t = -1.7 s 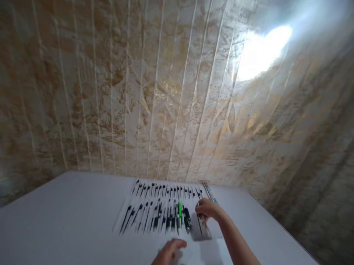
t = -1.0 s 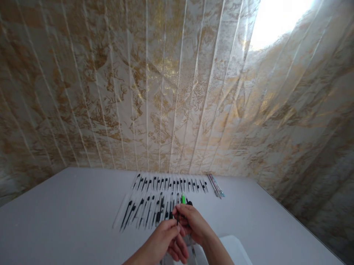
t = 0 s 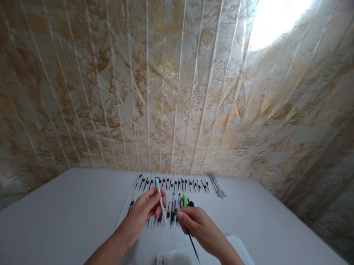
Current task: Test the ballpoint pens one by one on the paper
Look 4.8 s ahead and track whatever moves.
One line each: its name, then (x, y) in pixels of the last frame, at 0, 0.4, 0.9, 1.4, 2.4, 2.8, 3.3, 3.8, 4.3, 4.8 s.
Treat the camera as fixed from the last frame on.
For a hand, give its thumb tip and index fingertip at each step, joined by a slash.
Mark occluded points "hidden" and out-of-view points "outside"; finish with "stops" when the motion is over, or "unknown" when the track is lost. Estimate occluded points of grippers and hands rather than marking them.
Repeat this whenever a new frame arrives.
white pen with light blue end: (160, 199) (155, 196) (162, 204) (153, 197) (161, 206) (160, 206) (163, 208) (162, 207) (160, 207) (160, 207)
thin black ink refill: (193, 245) (180, 255) (189, 251) hidden hidden hidden hidden hidden hidden hidden
left hand: (163, 193)/(166, 196) (154, 191)/(158, 190) (163, 198)/(166, 203) (150, 196)/(153, 191) (158, 199)/(162, 203) (158, 198)/(162, 202) (160, 202)/(160, 206) (161, 201)/(160, 208) (157, 200)/(156, 207) (157, 199)/(154, 206)
right hand: (176, 213)/(186, 233) (164, 227)/(174, 245) (169, 213)/(174, 229) (180, 208)/(181, 199) (175, 220)/(174, 200) (177, 221)/(175, 198) (178, 220)/(177, 212) (176, 209)/(180, 217) (174, 212)/(174, 212) (176, 211)/(176, 215)

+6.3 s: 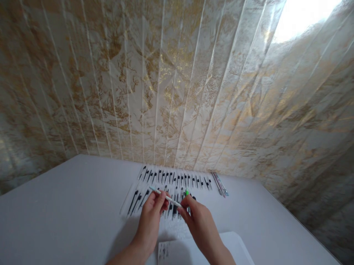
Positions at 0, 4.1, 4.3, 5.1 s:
white pen with light blue end: (166, 197) (199, 231) (205, 228) (196, 240)
white paper with scribbles: (202, 251) hidden (214, 252) (214, 252)
right hand: (180, 208)/(182, 213) (183, 228)/(185, 233) (186, 222)/(188, 227) (185, 227)/(182, 229)

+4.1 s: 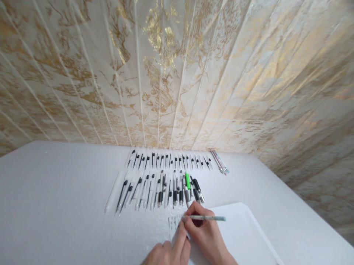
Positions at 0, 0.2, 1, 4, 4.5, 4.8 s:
white pen with light blue end: (205, 218) (211, 215) (208, 240) (224, 162) stops
black pen: (197, 188) (197, 188) (197, 188) (200, 187) (204, 184) (207, 186)
right hand: (186, 217)/(189, 223) (190, 211)/(192, 215) (194, 227)/(190, 233) (201, 191)/(203, 189) (201, 198)/(199, 188) (207, 199)/(204, 190)

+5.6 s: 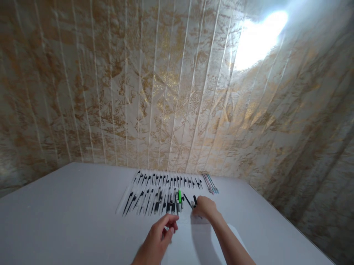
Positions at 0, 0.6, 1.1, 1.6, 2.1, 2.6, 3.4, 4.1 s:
black pen: (195, 201) (176, 197) (194, 189) (195, 201) (178, 194) (182, 189) (184, 199) (188, 205)
black pen grip section: hidden (167, 208) (165, 210) (168, 216) (171, 216) (165, 206) (163, 211) (171, 216)
thin black ink refill: (188, 200) (188, 200) (188, 200) (190, 202) (172, 192) (168, 198) (171, 205) hidden
left hand: (174, 228)/(179, 222) (169, 208)/(169, 203) (167, 208)/(166, 199) (172, 213)/(172, 207) (174, 217)/(176, 214) (168, 208)/(170, 205) (168, 213)/(171, 205) (172, 215)/(176, 218)
right hand: (196, 212)/(197, 208) (172, 199)/(173, 206) (191, 187)/(190, 199) (196, 207)/(196, 208) (171, 196)/(174, 201) (177, 191)/(177, 195) (175, 205)/(178, 203) (181, 214)/(183, 209)

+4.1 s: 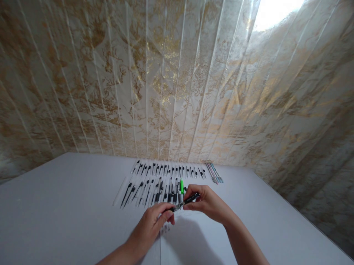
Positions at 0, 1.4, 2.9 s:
black pen grip section: (172, 210) (163, 206) (168, 208)
left hand: (173, 209)/(178, 211) (168, 207)/(170, 204) (170, 209)/(174, 204)
right hand: (183, 208)/(185, 203) (184, 201)/(183, 198) (187, 199)/(186, 199)

